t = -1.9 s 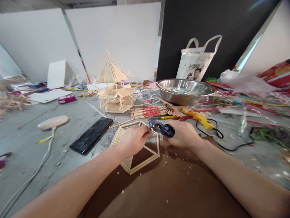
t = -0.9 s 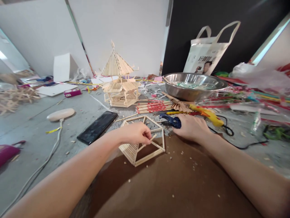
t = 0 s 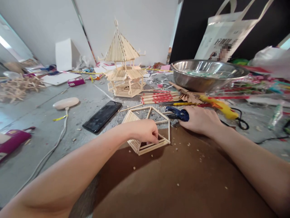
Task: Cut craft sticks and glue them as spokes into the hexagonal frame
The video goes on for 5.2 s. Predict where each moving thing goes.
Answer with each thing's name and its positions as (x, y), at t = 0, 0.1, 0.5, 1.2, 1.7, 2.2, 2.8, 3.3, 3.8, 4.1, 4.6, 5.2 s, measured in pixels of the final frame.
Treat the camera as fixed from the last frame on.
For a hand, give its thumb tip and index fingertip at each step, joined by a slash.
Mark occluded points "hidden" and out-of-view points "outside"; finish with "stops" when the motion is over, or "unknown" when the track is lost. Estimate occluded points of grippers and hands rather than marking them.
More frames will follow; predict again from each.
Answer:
blue-handled cutters: (182, 114) (183, 115) (183, 115) (182, 115) (183, 114) (174, 124) stops
short wooden craft stick: (153, 144) (154, 144) (153, 144) (153, 145) (153, 145) (154, 145) (159, 120) (162, 114) (176, 120) (176, 121) hidden hidden
yellow hot glue gun: (220, 107) (220, 107) (220, 107) (220, 107) (220, 107) (220, 107) (225, 90) (216, 85) (192, 88) (194, 86) (202, 88) (198, 91)
clear and red plastic wrapper: hidden hidden hidden hidden hidden hidden hidden (208, 106) (190, 113) (197, 120) hidden hidden
left hand: (158, 142)/(155, 144) (157, 143)/(155, 145) (157, 145)/(155, 147) (158, 145)/(156, 145) (159, 145)/(157, 146) (159, 145)/(156, 146) (163, 118)/(158, 119) (166, 111)/(161, 114) (177, 113)/(174, 113) (178, 115)/(175, 115) unknown
right hand: (180, 120)/(183, 113) (180, 120)/(183, 113) (179, 120)/(183, 113) (179, 121)/(183, 113) (178, 119)/(184, 112) (181, 118)/(181, 106) (227, 96)/(236, 88) (211, 93)/(220, 89) (187, 103)/(192, 93) (189, 100)/(197, 89) (198, 97)/(200, 91) (194, 101)/(196, 96)

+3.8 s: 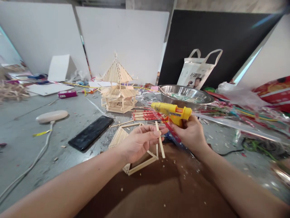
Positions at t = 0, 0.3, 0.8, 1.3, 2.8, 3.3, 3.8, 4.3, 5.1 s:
short wooden craft stick: (160, 139) (160, 140) (225, 170) outside (133, 125) (133, 125) (133, 125) (133, 125) (142, 136)
yellow hot glue gun: (173, 111) (174, 110) (181, 110) (178, 113) (172, 134) (171, 135) (171, 134) (171, 133) (175, 122)
clear and red plastic wrapper: (172, 131) (175, 139) (235, 137) outside hidden hidden hidden hidden hidden
left hand: (160, 133)/(158, 132) (161, 135)/(159, 134) (236, 166)/(214, 165) (267, 209)/(263, 208) (133, 123)/(133, 126) (133, 122)/(133, 126) (133, 122)/(133, 125) (134, 123)/(134, 125) (144, 133)/(142, 133)
right hand: (169, 123)/(173, 115) (170, 121)/(176, 113) (179, 118)/(180, 113) (176, 121)/(177, 117) (165, 142)/(165, 140) (163, 142)/(164, 142) (163, 144)/(165, 140) (163, 143)/(164, 137) (166, 130)/(172, 134)

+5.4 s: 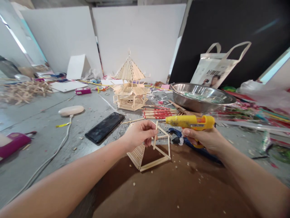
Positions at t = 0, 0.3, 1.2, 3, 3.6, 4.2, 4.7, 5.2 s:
yellow hot glue gun: (193, 122) (193, 123) (194, 123) (174, 142) (171, 145) stops
right hand: (182, 130)/(190, 135) (182, 129)/(190, 135) (183, 130)/(191, 135) (175, 147)/(176, 148) (172, 151)/(173, 153) stops

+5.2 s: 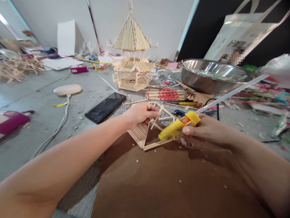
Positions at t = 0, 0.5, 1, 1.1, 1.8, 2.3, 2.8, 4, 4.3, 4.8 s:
short wooden craft stick: (157, 117) (157, 118) (157, 118) (157, 118) (157, 118) (158, 117) (158, 135) (156, 140) stops
yellow hot glue gun: (180, 126) (181, 126) (181, 126) (181, 126) (184, 124) (235, 90) (225, 101) (222, 101) stops
left hand: (162, 114)/(159, 115) (162, 114)/(159, 115) (162, 114)/(159, 116) (162, 114)/(159, 116) (162, 114)/(159, 115) (163, 114)/(160, 115) (161, 133)/(160, 134) (161, 138)/(160, 140) stops
right hand: (180, 131)/(179, 132) (180, 131)/(180, 132) (182, 131)/(179, 131) (182, 131)/(179, 131) (184, 129)/(181, 129) (236, 86)/(229, 96) (222, 97)/(225, 103) (220, 99)/(219, 105) stops

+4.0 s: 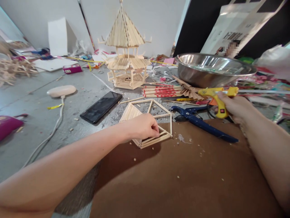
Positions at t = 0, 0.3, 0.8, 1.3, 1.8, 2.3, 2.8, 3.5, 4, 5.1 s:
yellow hot glue gun: (218, 95) (218, 95) (218, 95) (219, 95) (218, 96) (218, 95) (219, 95) (219, 96) (219, 96) (246, 100)
left hand: (158, 135)/(157, 137) (158, 136)/(158, 138) (159, 136)/(159, 139) (159, 136)/(159, 139) (160, 137)/(159, 139) (159, 137)/(158, 140) (159, 137)/(158, 140) (159, 137)/(162, 139) (160, 121)/(156, 127) (273, 91)/(249, 94)
right hand: (217, 93)/(216, 99) (216, 93)/(215, 99) (217, 93)/(216, 99) (216, 94)/(216, 99) (216, 94)/(215, 99) (216, 94)/(216, 100) (216, 93)/(216, 100) (216, 94)/(216, 100) (214, 95)/(215, 99) (266, 21)/(245, 41)

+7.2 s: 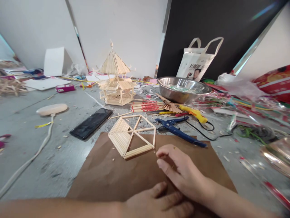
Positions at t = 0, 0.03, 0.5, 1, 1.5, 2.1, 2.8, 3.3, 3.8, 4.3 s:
long wooden craft stick: (121, 115) (121, 115) (121, 115) (121, 115) (121, 115) (121, 115) (121, 115) (123, 113) (124, 111) (147, 111)
left hand: outside outside outside/(174, 183) (161, 215)/(167, 185) (156, 208)/(161, 178) (141, 115)/(140, 116) (119, 112)/(120, 111) (119, 114)/(119, 115) (118, 113)/(117, 115) (144, 115)/(142, 118)
right hand: (161, 161)/(158, 156) (160, 164)/(156, 157) (160, 158)/(156, 151) (135, 176)/(137, 175) (141, 174)/(146, 173) (169, 116)/(168, 118) (159, 112)/(159, 114) (150, 115)/(145, 114) (157, 122)/(153, 121) (158, 124)/(150, 115)

